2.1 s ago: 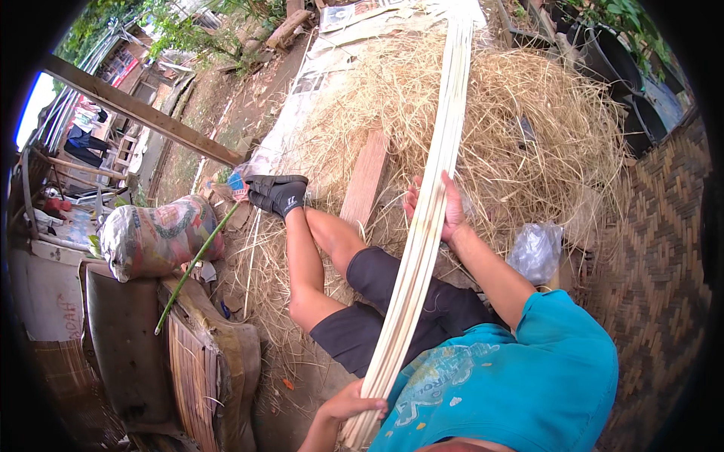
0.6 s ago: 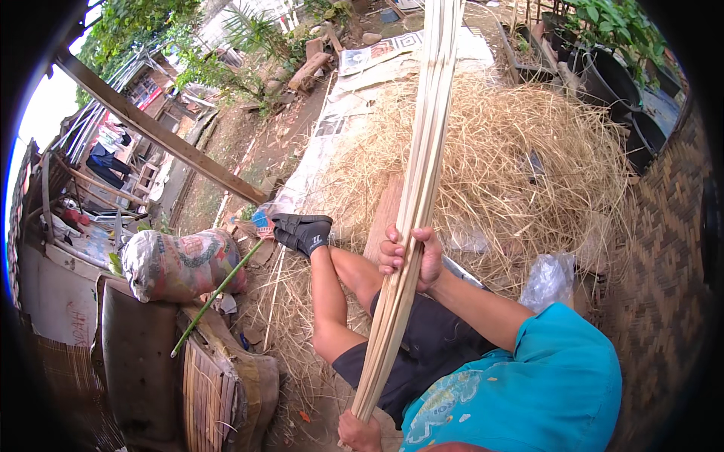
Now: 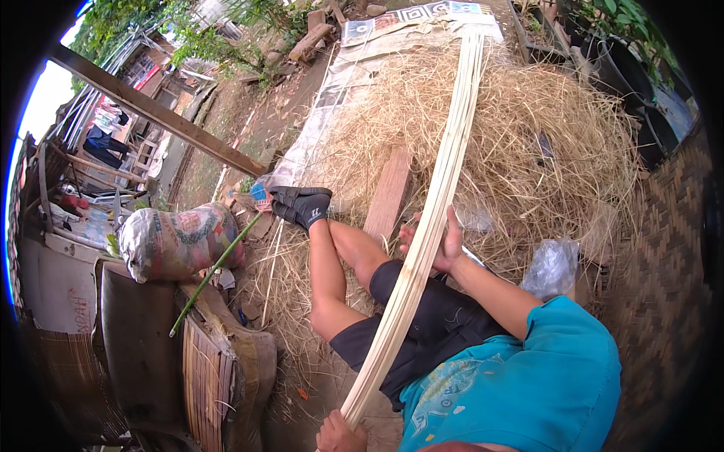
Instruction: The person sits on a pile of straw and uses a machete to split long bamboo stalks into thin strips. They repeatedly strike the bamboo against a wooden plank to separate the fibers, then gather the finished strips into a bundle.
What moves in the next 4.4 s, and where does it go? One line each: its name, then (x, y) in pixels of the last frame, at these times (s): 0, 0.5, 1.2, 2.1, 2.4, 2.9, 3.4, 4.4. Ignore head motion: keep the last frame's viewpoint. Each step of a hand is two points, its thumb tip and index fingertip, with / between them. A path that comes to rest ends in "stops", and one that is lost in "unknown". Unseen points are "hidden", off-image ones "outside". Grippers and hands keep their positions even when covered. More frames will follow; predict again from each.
bundle of pale bamboo strips: (432, 224) (425, 251) (421, 257) (417, 273) (417, 277) (420, 275) (416, 280) (415, 282)
left hand: (361, 421)/(341, 412) (361, 429)/(345, 422) (372, 413)/(341, 392) (389, 390)/(369, 385) stops
right hand: (448, 205)/(420, 216) (439, 200)/(420, 215) (432, 204)/(427, 210) (396, 277)/(397, 273) (392, 298)/(397, 292) (397, 277)/(406, 272) (394, 277)/(404, 274) (391, 295)/(388, 287)

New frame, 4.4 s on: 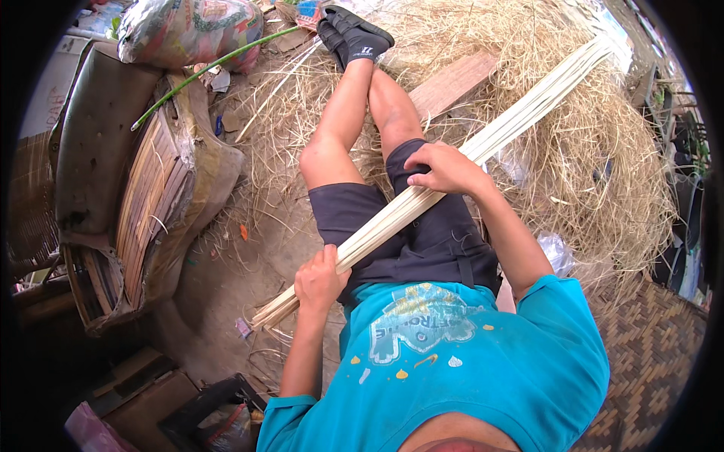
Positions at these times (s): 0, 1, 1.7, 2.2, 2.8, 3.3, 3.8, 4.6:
bundle of pale bamboo strips: (441, 179) (439, 180) (438, 181) (436, 183) (435, 169) (443, 167) (431, 175) (420, 176)
left hand: (346, 269)/(333, 253) (347, 270)/(333, 254) (346, 268)/(333, 252) (345, 272)/(332, 253) (328, 274)/(314, 249) (330, 275)/(319, 251) (331, 272)/(319, 248) (330, 268)/(318, 241)
right hand: (412, 175)/(413, 165) (419, 151)/(429, 150) (403, 160)/(403, 158) (413, 190)/(416, 194) (417, 243)/(413, 252) (426, 167)/(426, 157) (419, 212)/(425, 206) (351, 253)/(346, 259)

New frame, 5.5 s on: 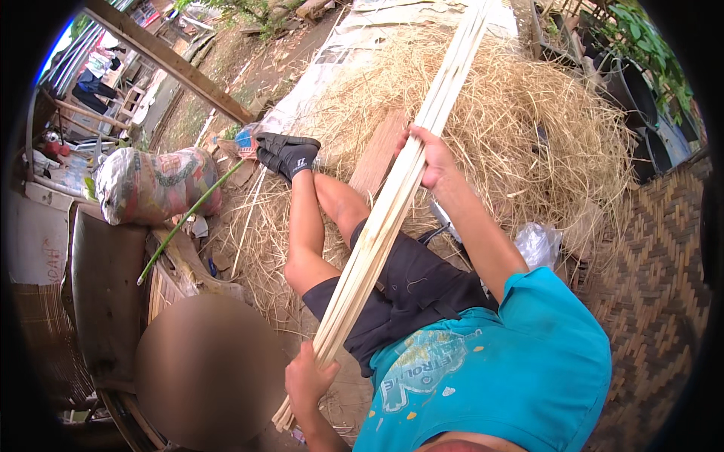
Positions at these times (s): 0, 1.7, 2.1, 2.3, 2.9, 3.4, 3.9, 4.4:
bundle of pale bamboo strips: (397, 198) (410, 204) (402, 211) (394, 226) (401, 229) (413, 211) (412, 219) (423, 240)
left hand: (338, 365)/(316, 351) (360, 335)/(338, 316) (354, 329)/(331, 315) (266, 368)/(264, 348) (319, 352)/(300, 329) (351, 367)/(331, 360) (332, 411)/(313, 402) (350, 361)/(333, 329)
right hand: (417, 129)/(408, 133) (416, 164)/(415, 166) (365, 306)/(344, 297) (364, 305)/(349, 302) (364, 333)/(350, 328) (430, 181)/(440, 166) (433, 167)/(419, 170) (442, 189)/(432, 193)

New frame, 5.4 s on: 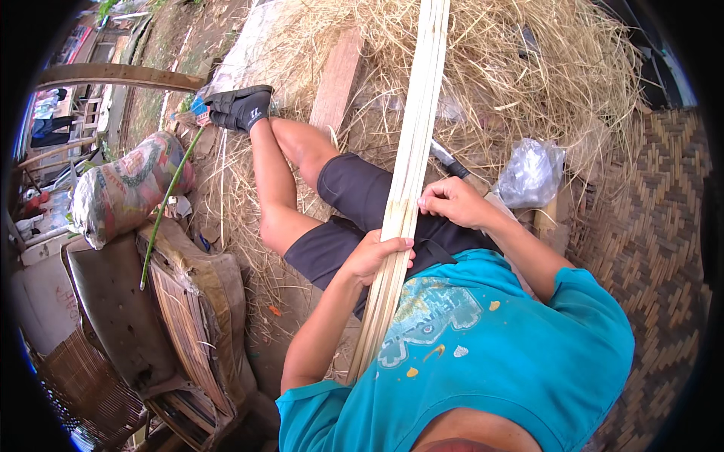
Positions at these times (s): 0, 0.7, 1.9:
bundle of pale bamboo strips: (408, 175) (408, 171) (418, 132)
left hand: (411, 242)/(410, 240) (410, 239)/(409, 240) (421, 190)/(424, 200)
right hand: (421, 206)/(424, 213) (418, 188)/(421, 193) (409, 140)/(401, 143)

